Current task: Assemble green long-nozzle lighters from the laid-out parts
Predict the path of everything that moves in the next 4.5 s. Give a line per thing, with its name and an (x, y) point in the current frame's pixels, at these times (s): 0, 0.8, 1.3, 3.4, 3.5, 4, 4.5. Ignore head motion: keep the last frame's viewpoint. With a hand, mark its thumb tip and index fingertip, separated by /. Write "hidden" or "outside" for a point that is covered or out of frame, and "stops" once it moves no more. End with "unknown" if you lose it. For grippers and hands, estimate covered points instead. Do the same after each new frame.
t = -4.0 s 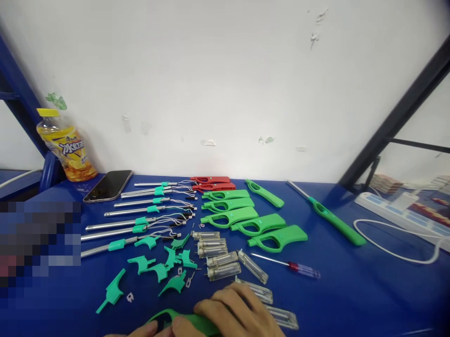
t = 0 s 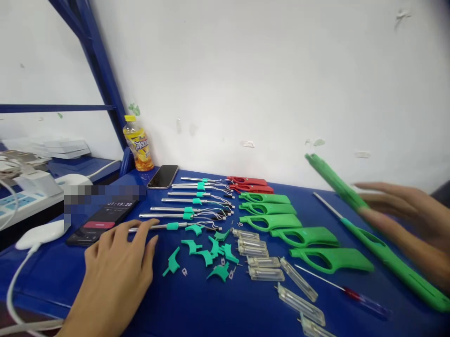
green lighter casing base half: hidden hidden (229, 311) (242, 315) stops
metal nozzle with teal collar and wires: (172, 227) (171, 226) (169, 224) (168, 301) stops
left hand: (154, 236)/(158, 224) (162, 228)/(166, 225) (159, 225)/(168, 225) (144, 321)/(190, 292) (142, 324)/(193, 295) (144, 313)/(195, 294) (144, 313)/(192, 295)

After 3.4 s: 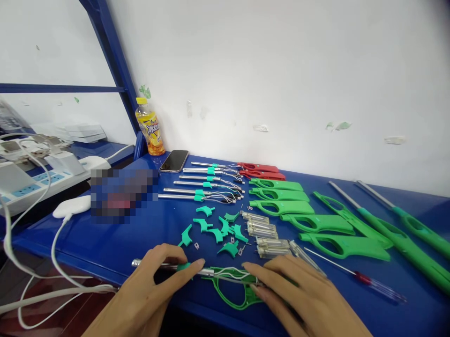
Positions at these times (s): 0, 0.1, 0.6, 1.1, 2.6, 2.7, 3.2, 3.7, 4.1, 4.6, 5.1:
metal nozzle with teal collar and wires: (183, 269) (184, 269) (183, 270) (184, 270) (195, 260) (193, 261) (187, 265) (186, 267) (185, 268) (184, 269) (183, 272)
left hand: (163, 282)/(202, 263) (161, 284)/(205, 266) (163, 276)/(207, 265) (162, 276)/(204, 266) (200, 266)/(216, 260) (198, 266)/(213, 258) (196, 272)/(214, 262) (204, 271)/(215, 266) (199, 271)/(215, 262) (197, 273)/(215, 261) (186, 279)/(214, 263)
right hand: (263, 285)/(243, 268) (260, 284)/(243, 266) (260, 288)/(245, 266) (264, 293)/(246, 267) (271, 285)/(253, 271) (268, 287)/(252, 274) (268, 288)/(253, 288) (269, 294)/(251, 291) (271, 299)/(252, 293) stops

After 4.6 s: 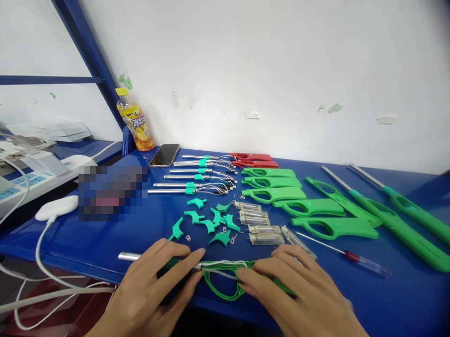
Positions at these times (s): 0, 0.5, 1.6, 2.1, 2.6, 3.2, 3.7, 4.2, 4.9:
metal nozzle with teal collar and wires: (172, 262) (172, 266) (173, 270) (172, 272) (165, 286) (166, 284) (172, 271) (173, 264) (172, 263)
left hand: (187, 265)/(205, 252) (177, 271)/(204, 254) (185, 280)/(205, 255) (181, 286)/(204, 257) (172, 286)/(202, 260) (183, 278)/(197, 278) (165, 283)/(196, 269) (176, 271)/(195, 258) (182, 270)/(197, 257)
right hand: (260, 283)/(242, 279) (262, 283)/(241, 282) (255, 286)/(240, 283) (253, 283)/(242, 281) (251, 287)/(242, 284) (253, 287)/(241, 284) (252, 277)/(243, 274) (249, 279)/(242, 273) (253, 283)/(239, 272)

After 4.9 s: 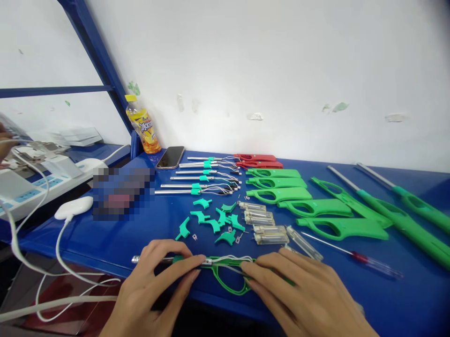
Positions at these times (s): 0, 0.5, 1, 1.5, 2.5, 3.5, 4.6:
teal plastic trigger: (226, 238) (226, 238) (226, 238) (226, 238) (226, 238) (226, 238) (223, 275)
clear plastic fuel tank: hidden hidden (296, 256) (304, 261) (300, 245) stops
left hand: (190, 267)/(203, 255) (193, 265)/(209, 263) (189, 257)/(202, 259) (187, 255)/(202, 256) (196, 230)/(200, 233) (218, 237)/(219, 241) (203, 269)/(211, 278)
right hand: (259, 279)/(244, 270) (258, 281)/(243, 259) (294, 243)/(278, 232) (320, 257)/(303, 239) (262, 280)/(249, 271) (262, 279)/(248, 272) (262, 275)/(248, 270)

